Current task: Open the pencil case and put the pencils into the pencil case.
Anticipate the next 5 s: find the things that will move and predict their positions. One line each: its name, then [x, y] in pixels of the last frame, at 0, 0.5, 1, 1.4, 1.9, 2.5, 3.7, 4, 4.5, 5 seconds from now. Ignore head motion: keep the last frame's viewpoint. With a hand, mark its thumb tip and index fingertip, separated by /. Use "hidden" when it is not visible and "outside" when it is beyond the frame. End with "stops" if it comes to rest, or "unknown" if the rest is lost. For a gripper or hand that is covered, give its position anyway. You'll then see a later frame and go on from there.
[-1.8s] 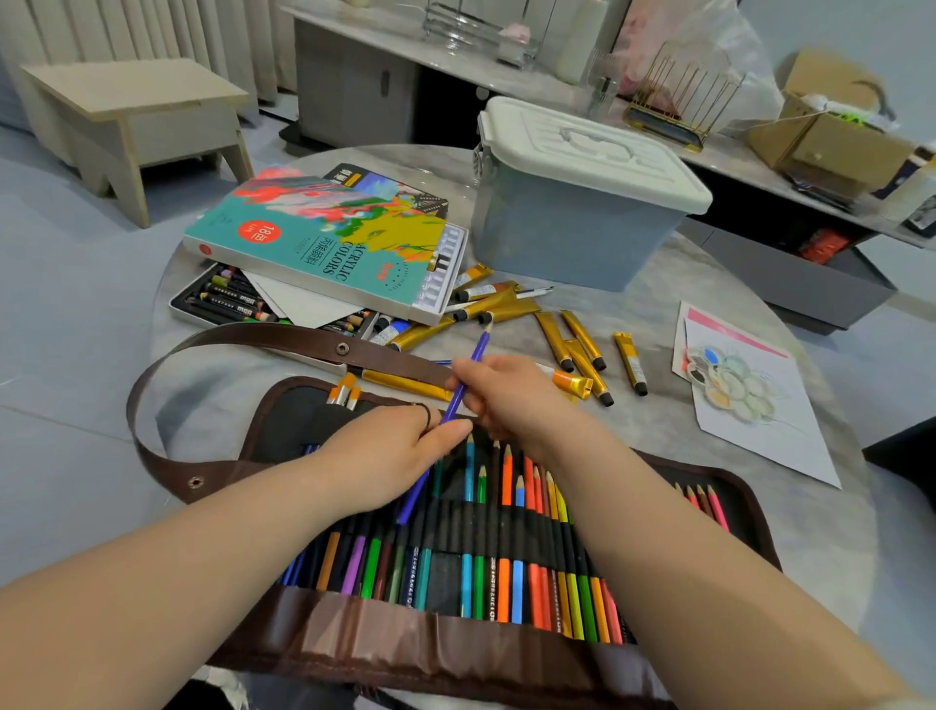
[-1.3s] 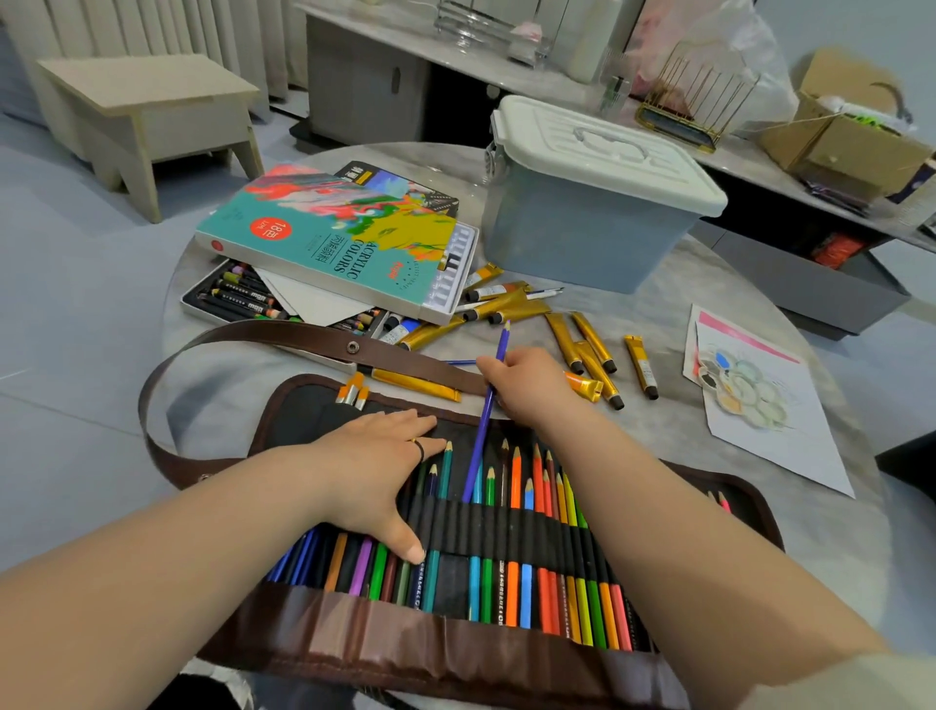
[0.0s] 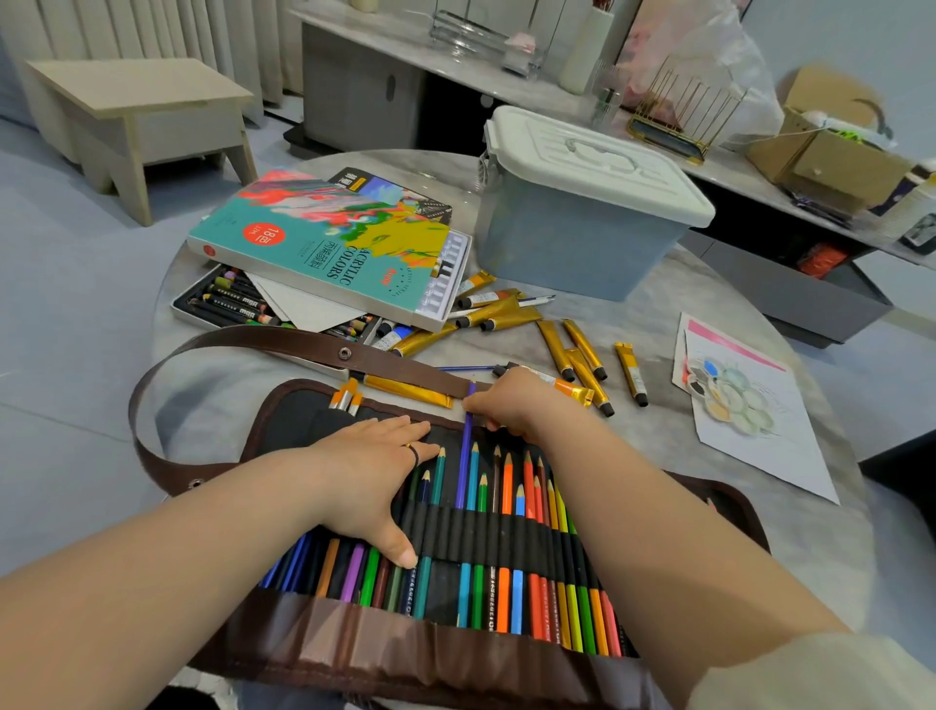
roll-up pencil case: [468, 556] [469, 555] [470, 556] [471, 554] [457, 526] [457, 526] [440, 539] [440, 540] [440, 541] [444, 549]
purple colored pencil: [465, 457] [464, 467] [458, 538] [456, 546] [467, 540] stops
blue paintbrush: [474, 367] [474, 367] [474, 367] [474, 367] [484, 342] [451, 316] [321, 282] [297, 304] [315, 329] [296, 347]
left hand: [423, 548]/[453, 429] [424, 547]/[453, 430] [423, 549]/[455, 430] [425, 549]/[455, 428] [441, 399]/[447, 368] [357, 324]/[363, 307] [317, 472]/[339, 392] [317, 474]/[343, 392] [325, 473]/[352, 391] [322, 479]/[355, 398]
right hand: [468, 402]/[488, 423] [462, 400]/[478, 406] [445, 444]/[470, 453] [443, 447]/[475, 446] [507, 359]/[499, 361] [472, 343]/[468, 335] [371, 337]/[376, 344] [351, 386]/[360, 394] [368, 330]/[375, 340] [364, 352]/[377, 361]

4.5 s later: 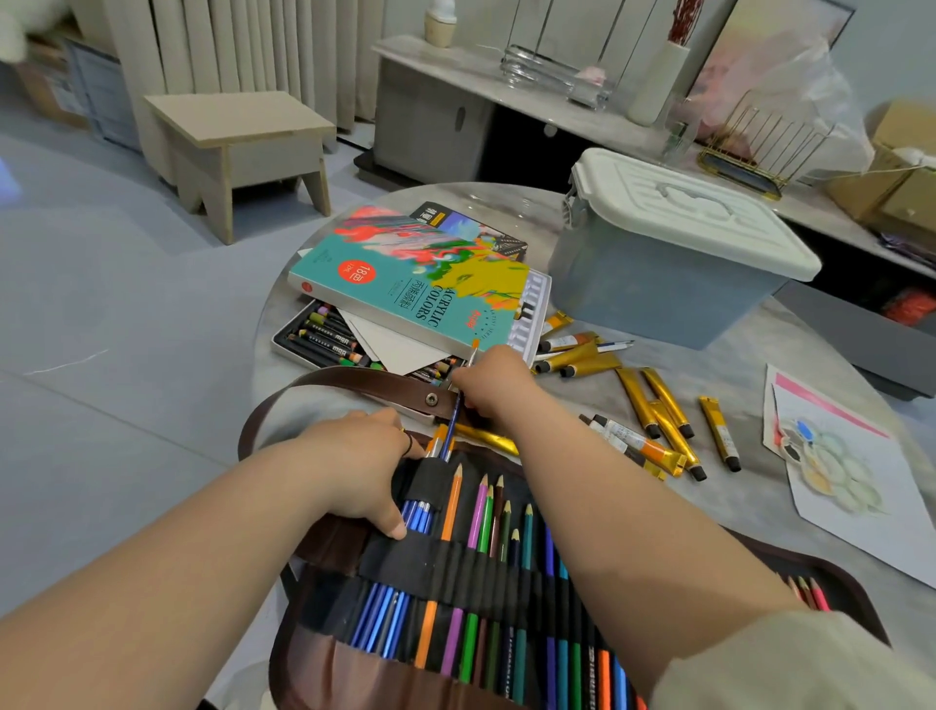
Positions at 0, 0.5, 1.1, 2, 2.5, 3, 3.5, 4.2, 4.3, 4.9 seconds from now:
roll-up pencil case: [524, 608] [526, 616] [531, 623] [552, 616] [543, 586] [543, 586] [543, 586] [548, 621] stops
blue paintbrush: [456, 407] [456, 429] [443, 470] hidden hidden hidden hidden hidden hidden hidden
thin blue paintbrush: [607, 347] [607, 347] [607, 347] [607, 347] [596, 350] [587, 362] [615, 350] [490, 408] [500, 386] [467, 426]
left hand: [415, 527]/[437, 438] [412, 533]/[440, 445] [403, 542]/[441, 456] [438, 496]/[437, 452] [510, 398]/[530, 353] [499, 397]/[518, 360] [448, 448]/[464, 437] [394, 498]/[435, 461] [395, 496]/[435, 461] [405, 494]/[447, 445]
right hand: [455, 374]/[466, 389] [453, 400]/[471, 413] [439, 416]/[456, 425] [504, 402]/[495, 408] [629, 348]/[606, 339] [613, 377]/[614, 380] [674, 383]/[666, 376] [517, 342]/[511, 372] [533, 323]/[526, 352] [478, 365]/[482, 388]

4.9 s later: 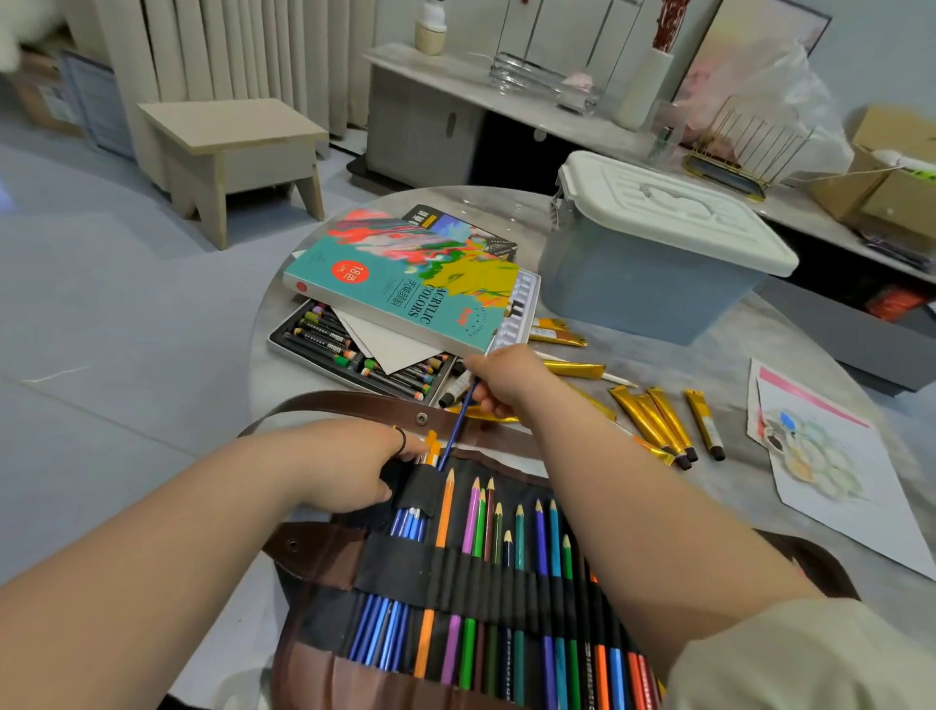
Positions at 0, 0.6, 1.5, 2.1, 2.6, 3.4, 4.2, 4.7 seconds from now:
roll-up pencil case: [538, 603] [531, 609] [549, 614] [573, 615] [581, 601] [588, 582] [588, 582] [572, 618]
thin blue paintbrush: [459, 419] [443, 449] [431, 475] hidden hidden hidden hidden hidden
white pencil: [585, 369] [585, 369] [585, 369] [585, 369] [585, 369] [589, 367] [678, 366] [637, 422]
left hand: [399, 483]/[440, 437] [400, 480]/[444, 431] [401, 468]/[452, 431] [407, 475]/[456, 428] [432, 459]/[454, 423] [499, 379]/[500, 344] [493, 364]/[491, 317] [490, 587]/[516, 458]
right hand: [469, 360]/[473, 381] [445, 405]/[464, 416] [439, 424]/[446, 436] [445, 443]/[441, 439] [469, 446]/[459, 421] [642, 383]/[624, 355] [710, 365]/[710, 367] [669, 337]/[665, 356]

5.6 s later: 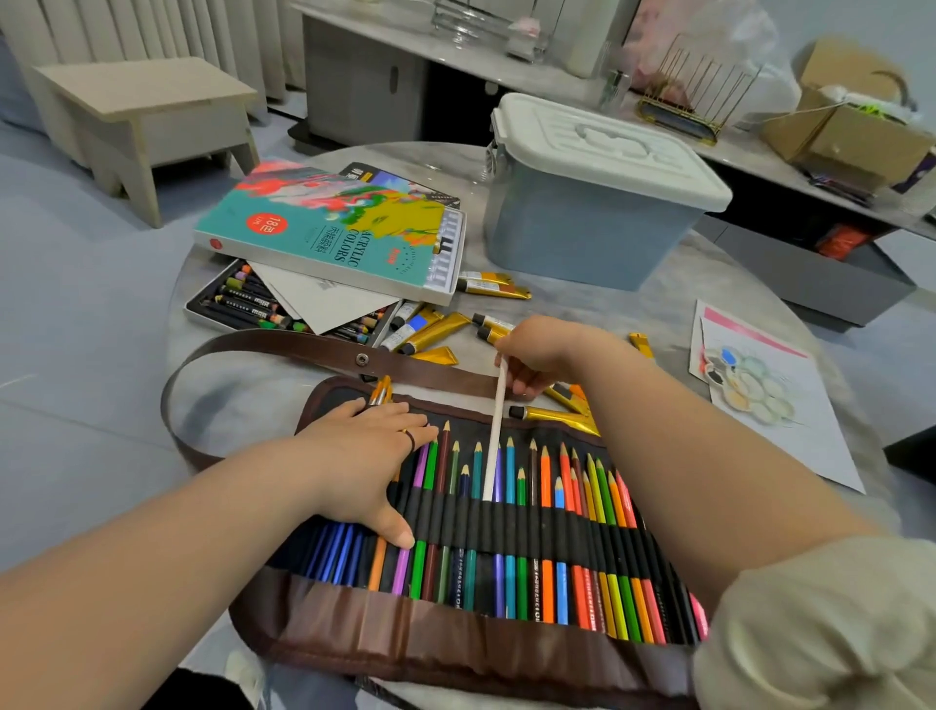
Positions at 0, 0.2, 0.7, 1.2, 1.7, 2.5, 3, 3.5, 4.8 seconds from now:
roll-up pencil case: [497, 542] [497, 542] [510, 545] [518, 545] [524, 548] [583, 593] [599, 516] [556, 480] [503, 431]
white pencil: [496, 427] [494, 443] [487, 528] [488, 529] [482, 416] stops
left hand: [420, 535]/[447, 415] [420, 534]/[447, 415] [418, 534]/[445, 415] [420, 535]/[446, 417] [394, 421]/[371, 363] [381, 417]/[352, 438] [520, 296]/[500, 269] [717, 666]/[682, 615] [443, 622]/[492, 509]
right hand: [502, 344]/[499, 369] [495, 363]/[511, 386] [458, 430]/[486, 430] [475, 431]/[493, 447] [722, 481]/[708, 483] [860, 628]/[839, 635] [703, 586]/[761, 641] outside/[636, 610] [562, 554]/[556, 447]

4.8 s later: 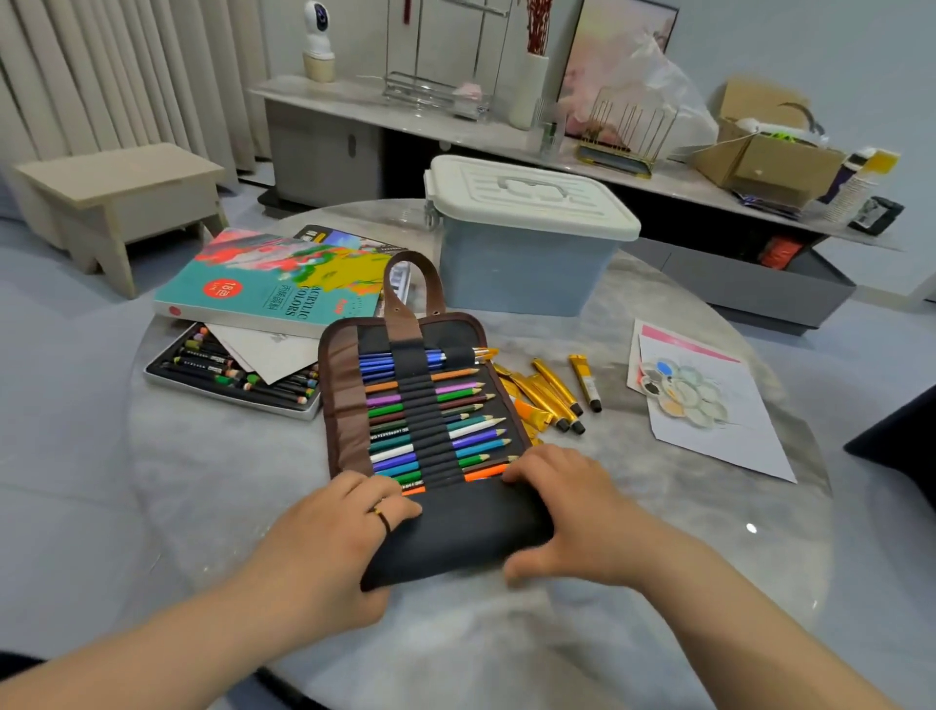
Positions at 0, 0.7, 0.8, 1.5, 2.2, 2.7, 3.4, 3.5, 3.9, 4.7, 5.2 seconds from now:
roll-up pencil case: [431, 454] [414, 409] [414, 407] [404, 425] [420, 388] [426, 382] [420, 383] [420, 377] [397, 315] [441, 310] [517, 572]
left hand: [382, 638]/[421, 525] [390, 452]/[371, 400] [391, 436]/[374, 399] [370, 476]/[378, 395] [400, 428]/[403, 331] [395, 405]/[395, 356] [403, 412]/[391, 344] [403, 403]/[391, 331] [400, 376]/[347, 317] [441, 388]/[389, 336] [439, 645]/[474, 527]
right hand: [490, 561]/[485, 464] [453, 466]/[456, 378] [456, 516]/[458, 406] [444, 463]/[431, 378] [434, 398]/[423, 358] [410, 308]/[431, 323] [409, 291]/[412, 306] [417, 283]/[416, 294] [472, 238]/[454, 248] [569, 406]/[547, 401] [531, 469]/[534, 488]

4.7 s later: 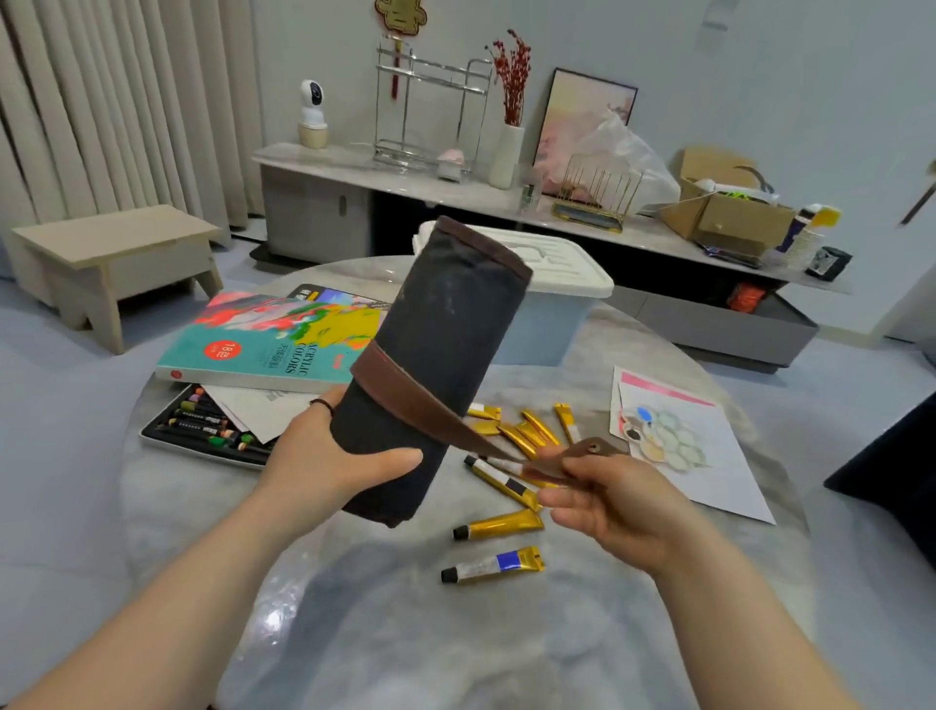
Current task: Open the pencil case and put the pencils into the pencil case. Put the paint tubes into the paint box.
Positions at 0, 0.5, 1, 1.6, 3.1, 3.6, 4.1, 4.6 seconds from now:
roll-up pencil case: [431, 373] [511, 629] [503, 621] [496, 646] [499, 511] [695, 480] [717, 543] [699, 553]
left hand: [433, 448]/[383, 400] [436, 708]/[467, 583] [442, 690]/[460, 561] [443, 647]/[470, 555] [485, 560]/[446, 501] [694, 539]/[663, 508] [671, 546]/[638, 505] [363, 438]/[364, 434]
right hand: [552, 459]/[532, 455] [520, 523]/[523, 541] [491, 534]/[488, 556] [481, 567]/[483, 594] [534, 506]/[536, 522] [652, 474]/[682, 456] [682, 527]/[712, 508] [677, 469]/[725, 464]

